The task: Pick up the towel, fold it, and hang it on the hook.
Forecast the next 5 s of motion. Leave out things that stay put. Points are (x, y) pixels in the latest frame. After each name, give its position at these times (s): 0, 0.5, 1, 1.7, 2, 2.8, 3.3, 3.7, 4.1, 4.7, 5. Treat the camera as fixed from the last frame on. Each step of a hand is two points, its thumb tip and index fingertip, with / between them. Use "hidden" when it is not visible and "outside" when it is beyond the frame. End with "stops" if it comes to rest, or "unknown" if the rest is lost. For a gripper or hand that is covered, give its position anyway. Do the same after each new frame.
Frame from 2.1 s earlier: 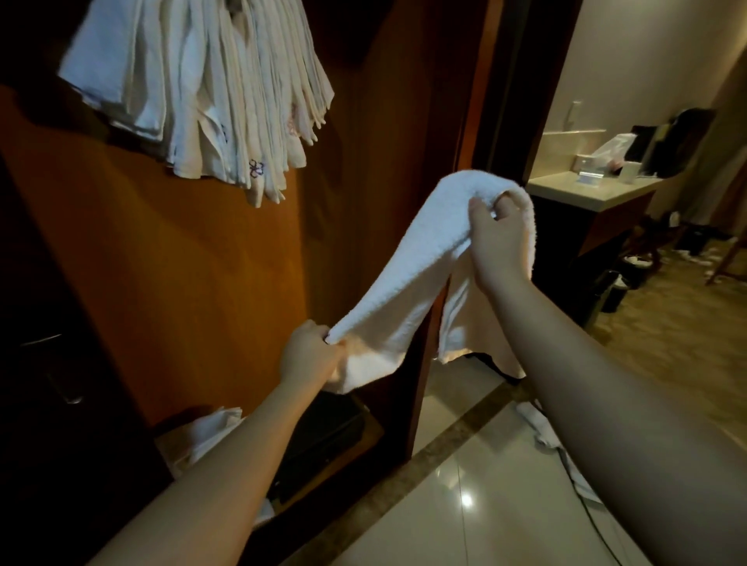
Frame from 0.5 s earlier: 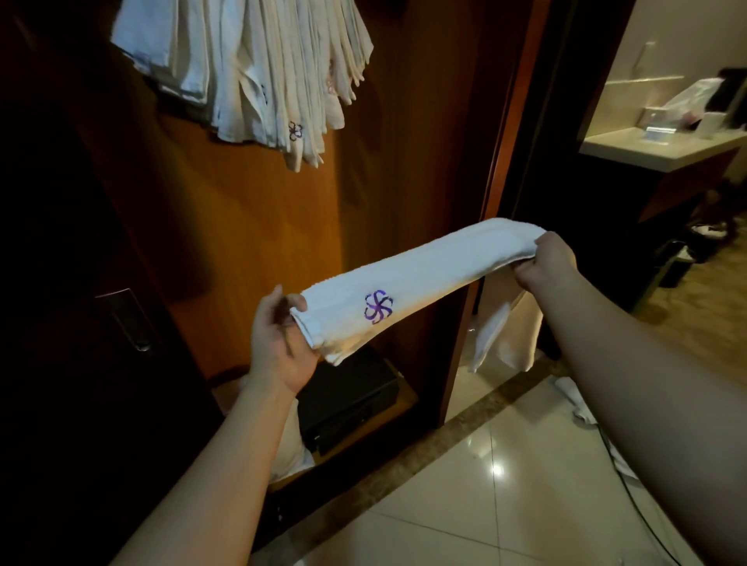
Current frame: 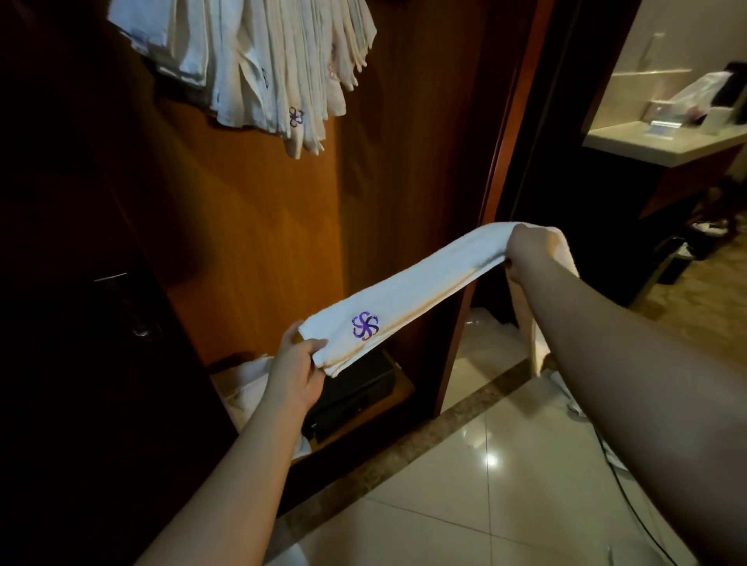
white towel with purple flower: (461, 259) (455, 278) (437, 250) (471, 61) outside outside outside outside outside outside outside
left hand: (327, 346)/(307, 319) (325, 364)/(299, 340) (331, 368)/(318, 351) (440, 124)/(460, 134) (404, 50)/(404, 62) outside outside outside outside/(122, 15) (346, 117)/(340, 121) (398, 215)/(395, 218)
right hand: (495, 250)/(505, 245) (502, 278)/(516, 261) (481, 228)/(486, 217) (456, 73)/(464, 49) (460, 2)/outside outside outside outside outside/(388, 6) (392, 117)/(389, 124) (429, 227)/(430, 224)

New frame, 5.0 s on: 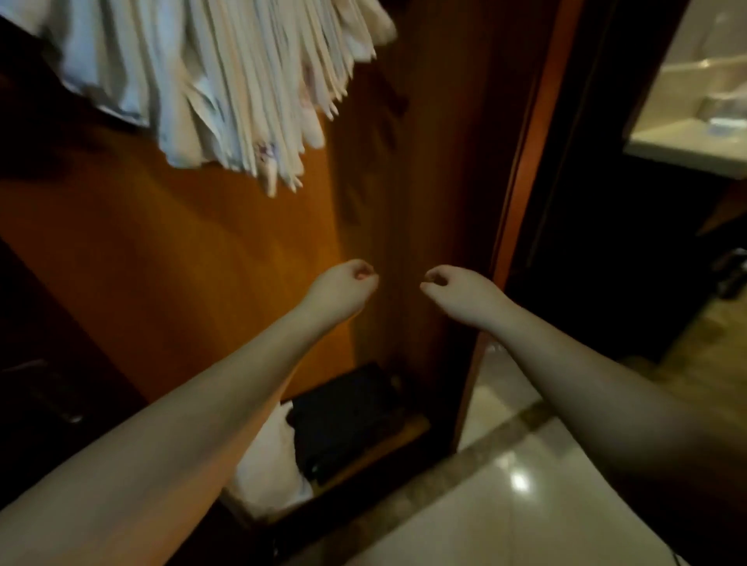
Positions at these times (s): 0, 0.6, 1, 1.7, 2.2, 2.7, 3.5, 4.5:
white towel with red flower: hidden (662, 454) (662, 454) (662, 454) (662, 454) (664, 452) (729, 423) outside
left hand: (377, 270)/(376, 270) (532, 462)/(526, 457) (642, 471)/(633, 474) (672, 449)/(664, 450) (662, 475)/(654, 475) (666, 501)/(660, 506) (704, 414)/(722, 416) outside
right hand: (419, 280)/(423, 272) (588, 527)/(592, 514) (716, 554)/(714, 550) (743, 530)/(745, 537) (711, 523)/(710, 535) (692, 517)/(688, 524) outside outside

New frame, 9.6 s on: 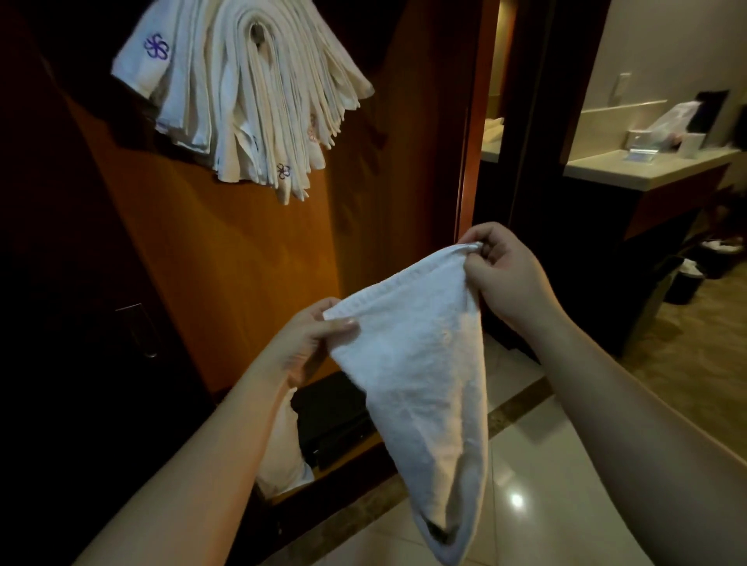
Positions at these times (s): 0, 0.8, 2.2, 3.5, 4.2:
white towel with red flower: (426, 379) (380, 380) (381, 436) (370, 431) (400, 402)
left hand: (363, 324)/(357, 314) (332, 270)/(326, 264) (357, 360)/(361, 357) (375, 335)/(396, 337) (379, 296)/(388, 297)
right hand: (464, 260)/(453, 246) (465, 268)/(448, 255) (399, 364)/(382, 364) (363, 377)/(370, 317) (412, 243)/(396, 234)

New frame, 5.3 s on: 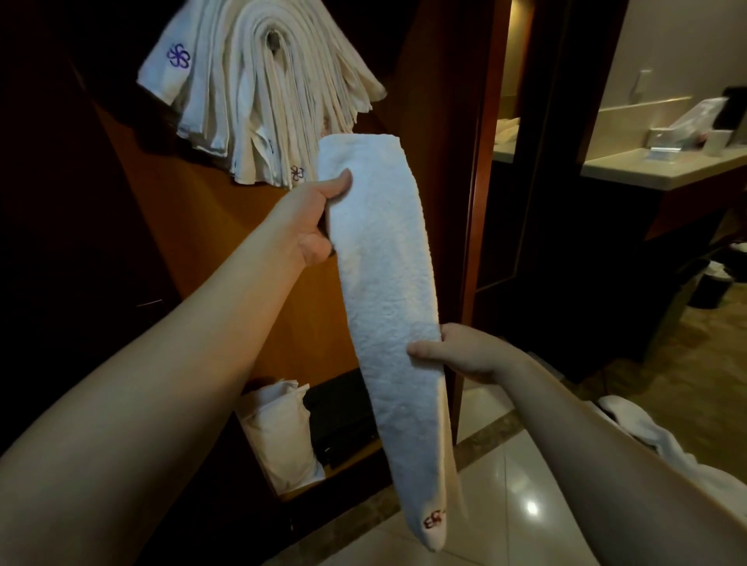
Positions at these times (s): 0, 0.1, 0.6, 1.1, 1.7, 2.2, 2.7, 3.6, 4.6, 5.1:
white towel with red flower: (391, 327) (398, 331) (400, 358) (421, 323) (425, 265) (392, 127) (395, 75) outside outside outside
left hand: (361, 185)/(358, 191) (363, 185)/(357, 191) (346, 191)/(334, 200) (360, 274)/(406, 306) (390, 317)/(392, 320) (373, 186)/(418, 190) (344, 122)/(356, 135) outside outside outside/(176, 28)
right hand: (403, 352)/(400, 349) (411, 348)/(405, 353) (414, 380)/(399, 373) (452, 246)/(430, 253) (445, 170)/(433, 179) (371, 53)/(387, 77) (405, 7)/(403, 50) outside outside outside/(341, 21)

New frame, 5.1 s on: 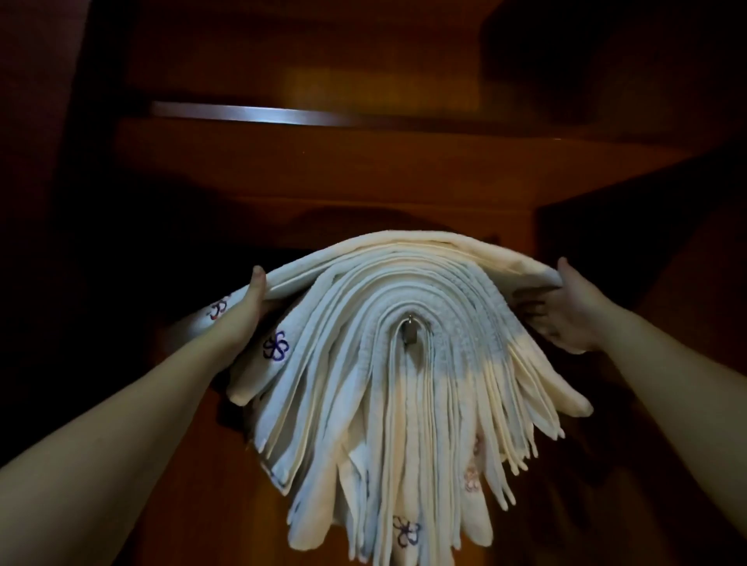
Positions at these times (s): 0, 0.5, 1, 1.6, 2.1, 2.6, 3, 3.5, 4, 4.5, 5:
left hand: (261, 267)/(298, 304) (230, 409)/(235, 409) outside unknown
right hand: (555, 257)/(517, 301) (558, 418)/(570, 429) outside unknown

